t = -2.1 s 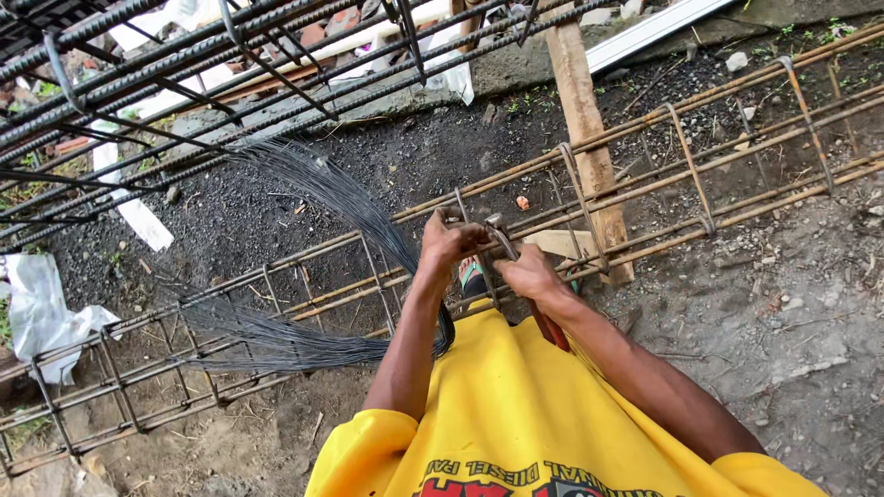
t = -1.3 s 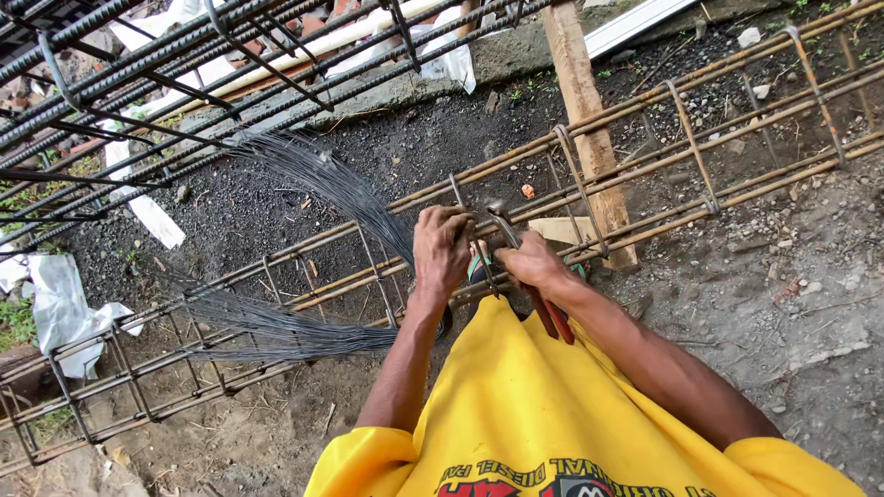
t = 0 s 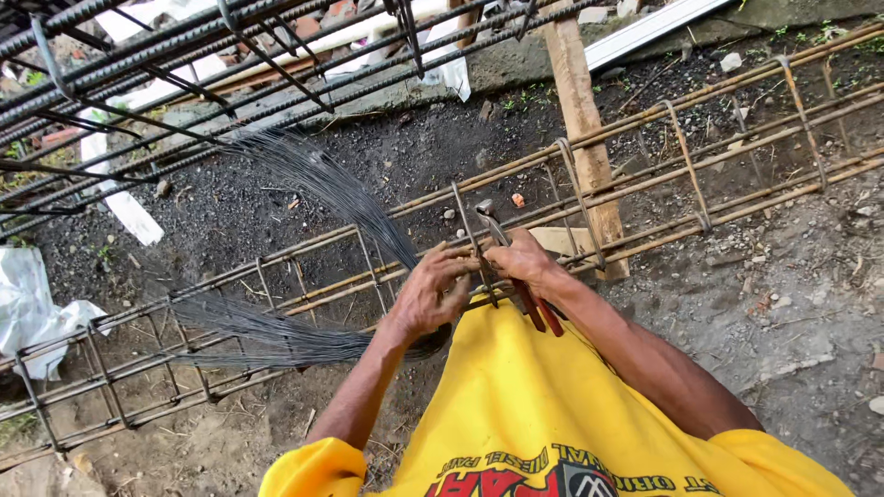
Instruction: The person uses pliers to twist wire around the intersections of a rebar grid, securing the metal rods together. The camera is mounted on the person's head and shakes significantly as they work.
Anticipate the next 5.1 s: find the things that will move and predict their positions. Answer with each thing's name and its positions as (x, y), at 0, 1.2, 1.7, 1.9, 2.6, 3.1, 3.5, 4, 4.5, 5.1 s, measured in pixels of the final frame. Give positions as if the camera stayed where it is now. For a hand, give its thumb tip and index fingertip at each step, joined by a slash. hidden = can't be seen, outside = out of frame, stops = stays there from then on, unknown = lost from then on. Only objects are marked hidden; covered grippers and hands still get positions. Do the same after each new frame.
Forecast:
red-handled pliers: (518, 269) (520, 266) (521, 266) (523, 263) (516, 246) (472, 250) (505, 240) (549, 223) (560, 201) (541, 202)
left hand: (469, 281)/(478, 272) (473, 256)/(459, 208) (470, 237)/(455, 214) (465, 239)/(440, 206) (472, 257)/(464, 241) (472, 256)/(463, 255) (471, 252)/(449, 241) (489, 251)/(470, 237) (454, 229)/(460, 227) (463, 227)/(465, 225)
right hand: (488, 251)/(487, 256) (493, 257)/(495, 263) (491, 254)/(496, 258) (491, 252)/(495, 255) (478, 242)/(482, 245) (469, 261)/(479, 265) (519, 255)/(522, 255) (505, 228)/(509, 211) (562, 222)/(546, 218) (537, 222)/(534, 209)

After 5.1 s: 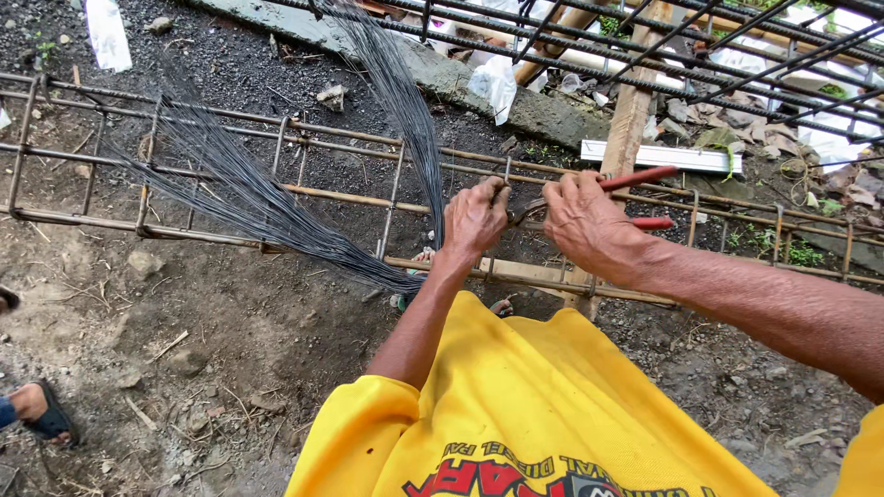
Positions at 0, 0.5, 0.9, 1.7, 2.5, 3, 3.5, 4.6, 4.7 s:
red-handled pliers: (587, 203) (587, 239) (586, 210) (589, 207) (596, 203) (631, 273) (618, 336) (646, 242) (592, 249)
left hand: (508, 191)/(507, 192) (547, 234)/(552, 222) (543, 228)/(543, 210) (560, 215)/(567, 204) (590, 214)/(574, 201) (618, 268)/(601, 265) (588, 304)/(590, 305) (533, 248)/(540, 257) (542, 243)/(537, 255)
right hand: (576, 219)/(576, 207) (554, 258)/(584, 264) (579, 232)/(584, 194) (577, 249)/(594, 223) (627, 210)/(615, 194) (659, 289)/(653, 274) (639, 371)/(634, 349) (640, 250)/(626, 238) (603, 266)/(591, 250)

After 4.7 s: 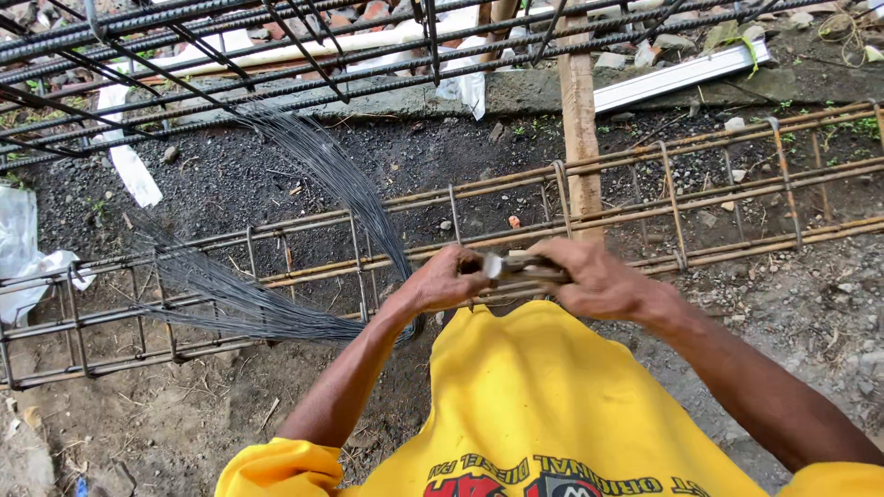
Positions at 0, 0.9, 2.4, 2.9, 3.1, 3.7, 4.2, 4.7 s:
red-handled pliers: (536, 271) (550, 263) (480, 215) (481, 210) (481, 207) (481, 201) stops
single strand of thin tie wire: hidden (502, 254) (455, 192) stops
left hand: (487, 280)/(486, 292) (472, 250)/(471, 228) (458, 169)/(464, 173) (448, 163)/(453, 167) (446, 164)/(452, 170) (435, 200)/(453, 194) (449, 209)/(449, 188) (444, 204)/(443, 197)
right hand: (551, 285)/(536, 271) (515, 259)/(515, 271) (458, 210)/(458, 212) (460, 208)/(459, 215) (463, 203)/(463, 200) stops

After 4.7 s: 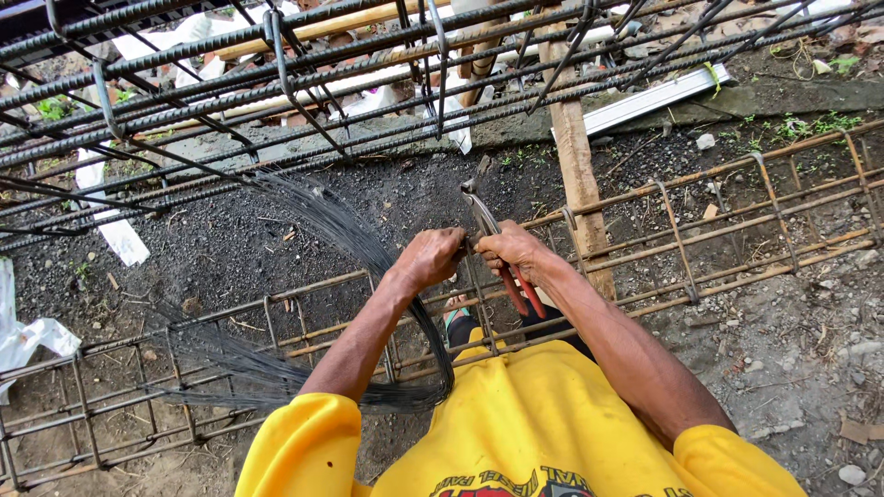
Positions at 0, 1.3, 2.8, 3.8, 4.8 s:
red-handled pliers: (503, 251) (505, 251) (457, 200) (491, 211) (518, 179)
left hand: (458, 254)/(457, 248) (459, 230)/(460, 231) (465, 243)/(443, 231) (450, 238)/(452, 228) (457, 224)/(462, 226)
right hand: (478, 252)/(479, 247) (479, 250)/(482, 246) (465, 213)/(461, 209) (453, 222)/(468, 221) (519, 194)/(500, 198)

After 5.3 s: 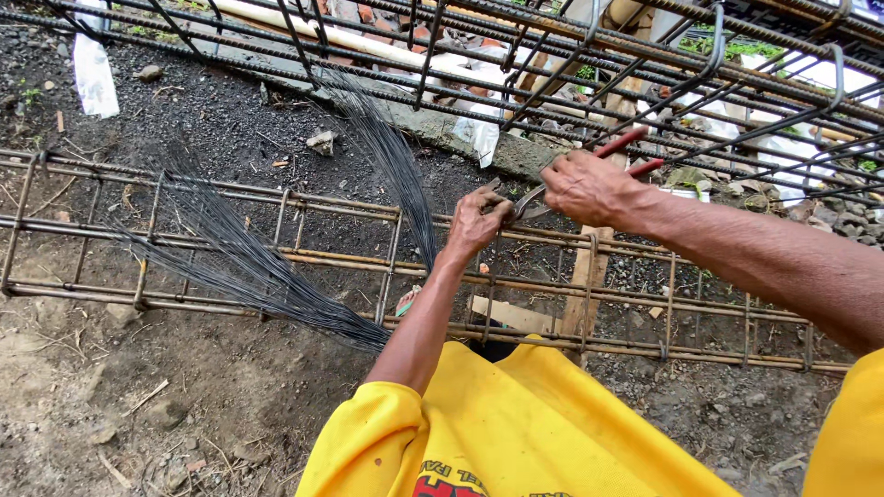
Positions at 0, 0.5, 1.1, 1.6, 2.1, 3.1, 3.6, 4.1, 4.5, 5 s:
red-handled pliers: (580, 179) (578, 205) (580, 209) (587, 201) (591, 206) (660, 369) (696, 405) (812, 424) (740, 403) (702, 420)
left hand: (509, 204)/(509, 208) (564, 224)/(552, 209) (559, 234)/(560, 200) (548, 224)/(557, 195) (576, 221)/(571, 204) (632, 350)/(610, 353) (569, 287)/(567, 295) (639, 355)/(646, 361) (664, 414)/(654, 424) (670, 402)/(654, 411)
right hand: (570, 190)/(572, 191) (577, 234)/(584, 216) (597, 227)/(599, 215) (604, 199)/(590, 181) (613, 194)/(618, 196) (695, 391)/(680, 365) (726, 446)/(713, 396) (790, 407)/(766, 443) (707, 401)/(702, 390) (679, 417)/(681, 416)

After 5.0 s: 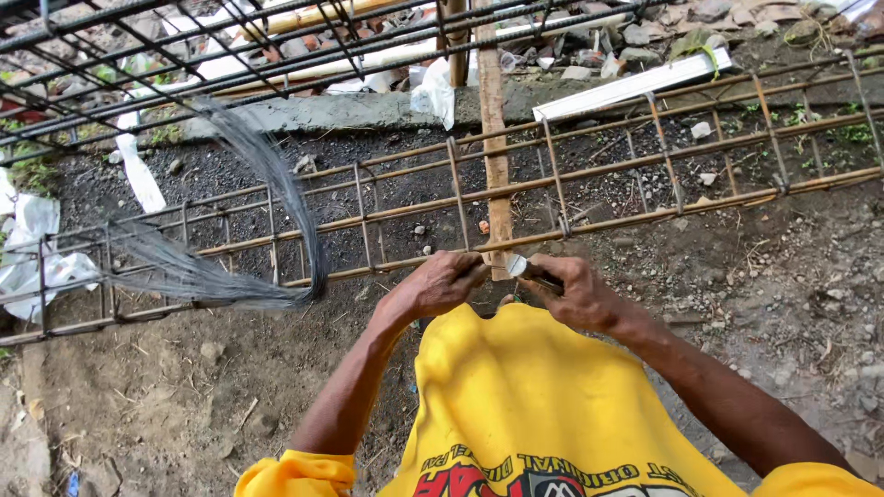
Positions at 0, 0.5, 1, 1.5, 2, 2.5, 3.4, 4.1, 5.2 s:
red-handled pliers: (544, 279) (577, 271) (579, 273) (583, 287) (562, 270) (507, 261) (506, 271) (496, 227) (494, 241)
single strand of thin tie wire: hidden (529, 248) (528, 257) (529, 273) (516, 256) (498, 248) (466, 233) (473, 210) (466, 203)
left hand: (485, 268)/(479, 283) (520, 252)/(487, 197) (512, 224)/(508, 195) (494, 233)/(501, 224) (490, 245)/(494, 247) (458, 204)/(468, 211) (446, 191)/(459, 206) (475, 172)/(471, 196) (461, 181)/(459, 192)
right hand: (518, 283)/(522, 282) (545, 260)/(540, 258) (549, 275)/(543, 278) (552, 287)/(553, 301) (525, 265)/(526, 262) (484, 261)/(481, 268) (476, 252)/(477, 263) (482, 231)/(487, 230) (471, 217)/(470, 225)

